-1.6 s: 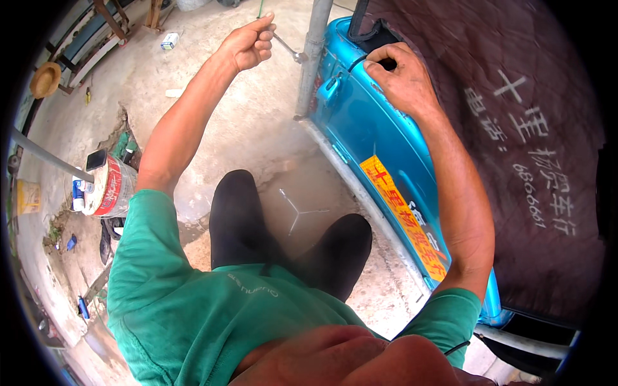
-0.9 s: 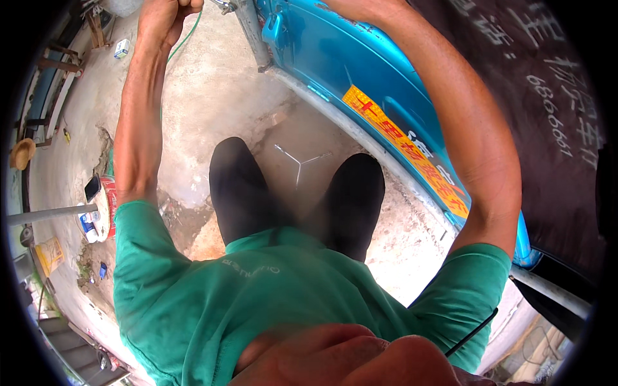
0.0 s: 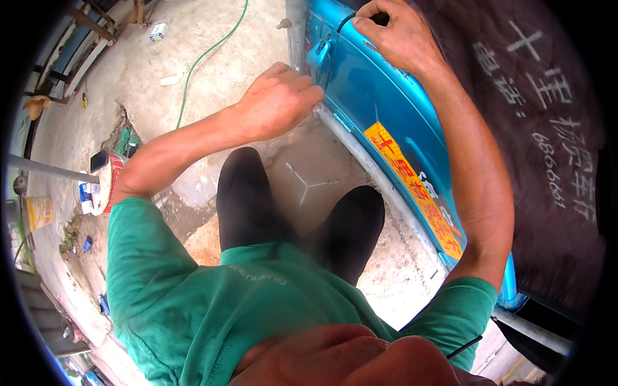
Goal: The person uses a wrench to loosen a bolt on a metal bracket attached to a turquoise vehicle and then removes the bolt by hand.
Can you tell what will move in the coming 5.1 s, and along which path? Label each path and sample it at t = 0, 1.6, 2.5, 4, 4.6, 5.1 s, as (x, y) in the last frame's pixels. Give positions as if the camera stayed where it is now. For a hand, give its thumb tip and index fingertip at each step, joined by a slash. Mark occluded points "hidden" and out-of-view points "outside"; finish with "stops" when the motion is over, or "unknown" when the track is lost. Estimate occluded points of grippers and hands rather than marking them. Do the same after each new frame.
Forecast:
silver open-end wrench: (315, 104) (309, 58) (267, 19) (241, 6) (265, 21) (269, 31)
left hand: (309, 99)/(310, 93) (311, 63)/(305, 54) outside/(253, 10) outside (246, 4)/(252, 13) (250, 25)/(258, 29)

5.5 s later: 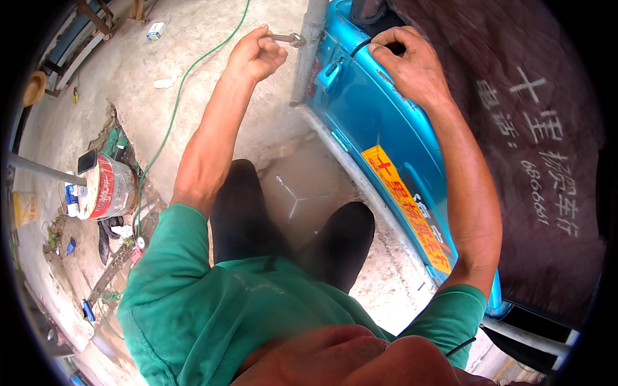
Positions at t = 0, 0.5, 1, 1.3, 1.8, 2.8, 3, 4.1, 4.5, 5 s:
silver open-end wrench: (277, 38) (333, 44) (261, 13) (262, 19) (266, 15) (334, 52) (301, 26) (257, 18) (315, 39) (263, 6)
small rusty bolt: (298, 41) (298, 40) (298, 40) (298, 40) (296, 40) hidden hidden (277, 36) (285, 38) (298, 40)
left hand: (263, 27)/(265, 32) (339, 48)/(318, 37) outside outside/(254, 9) outside/(259, 5) (337, 60)/(325, 47) (316, 35)/(302, 27) outside/(255, 7) (329, 50)/(313, 39) outside

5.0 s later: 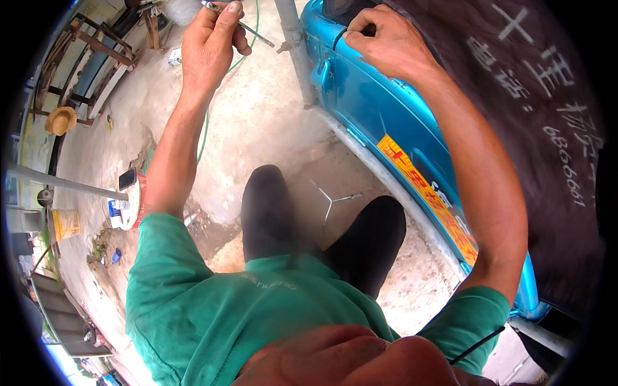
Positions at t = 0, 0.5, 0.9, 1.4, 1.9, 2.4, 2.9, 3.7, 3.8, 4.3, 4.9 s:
silver open-end wrench: (241, 25) (262, 36) (260, 32) (317, 46) (253, 22) (257, 25) (258, 27) (244, 21) (243, 18) (250, 29) (256, 22)
left hand: (237, 6)/(243, 15) (245, 17)/(252, 27) (252, 13)/(256, 22) (321, 57)/(309, 48) outside/(249, 11) (246, 7)/(253, 16) (254, 6)/(258, 16) (244, 4)/(248, 13) outside/(242, 9) (238, 9)/(245, 21) (255, 2)/(257, 12)

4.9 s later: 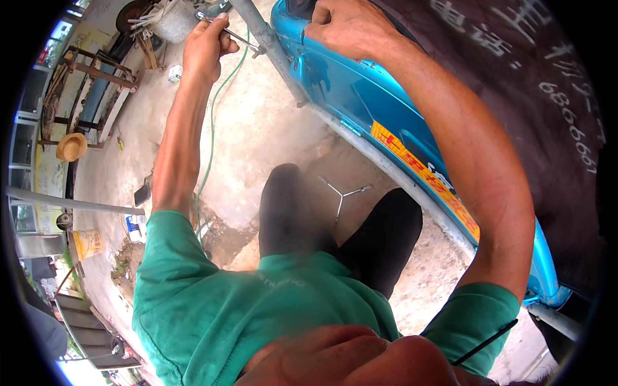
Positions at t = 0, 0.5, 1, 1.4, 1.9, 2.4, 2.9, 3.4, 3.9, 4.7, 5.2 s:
silver open-end wrench: (231, 33) (256, 28) (231, 32) (245, 43) (236, 33) (263, 22) (230, 35) (239, 32) (237, 25) (230, 35) (237, 32)
left hand: (225, 15)/(230, 24) (266, 31)/(255, 35) (211, 21)/(222, 27) (229, 28)/(236, 35) (227, 14)/(234, 23) (278, 30)/(264, 32) (212, 18)/(223, 26) (225, 15)/(234, 22) (258, 25)/(250, 30) (213, 20)/(224, 27) (224, 16)/(229, 22)

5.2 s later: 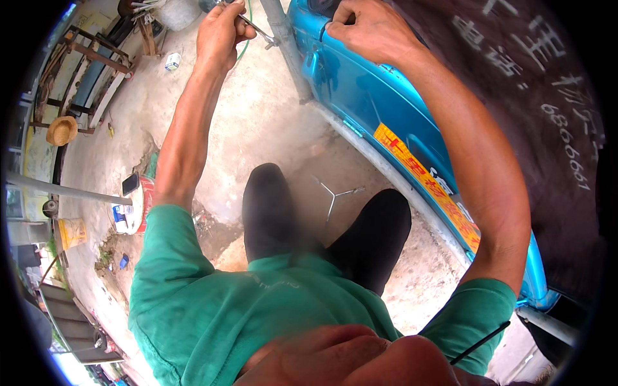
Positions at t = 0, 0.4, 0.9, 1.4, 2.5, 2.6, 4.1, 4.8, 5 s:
silver open-end wrench: (248, 22) (271, 13) (240, 25) (248, 23) (233, 21) (235, 23) (249, 31) (258, 93) (283, 139)
left hand: (238, 4)/(242, 11) (291, 22)/(280, 27) (218, 4)/(227, 14) (232, 5)/(241, 13) outside/(228, 11) (217, 2)/(227, 12) (242, 15)/(247, 23) (251, 84)/(255, 87) (284, 136)/(286, 139)

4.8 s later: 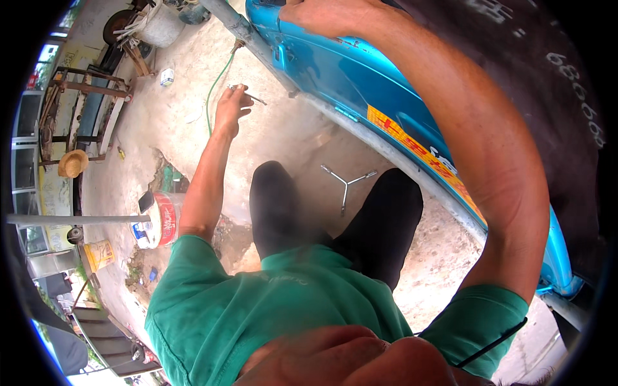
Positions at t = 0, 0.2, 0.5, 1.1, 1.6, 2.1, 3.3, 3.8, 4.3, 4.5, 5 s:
silver open-end wrench: (248, 96) (285, 135) (315, 179) (322, 173) (319, 174) (316, 174) (318, 179) (316, 175) (313, 173) (310, 154) (322, 139)
left hand: (239, 87)/(245, 90) (284, 132)/(287, 134) (320, 179)/(319, 177) (325, 177)/(324, 176) (331, 178)/(330, 176) (324, 167)/(321, 169) (327, 171)/(323, 176) (325, 169)/(323, 172) (320, 159)/(321, 165) (315, 135)/(320, 141) (324, 116)/(332, 122)
right hand: (297, 11)/(305, 16) (296, 9)/(304, 12) (300, 1)/(308, 2) outside (294, 4)/outside (301, 6)/outside (308, 5)/outside (312, 3)/outside (306, 4)/outside (306, 6)/outside (299, 6)/outside

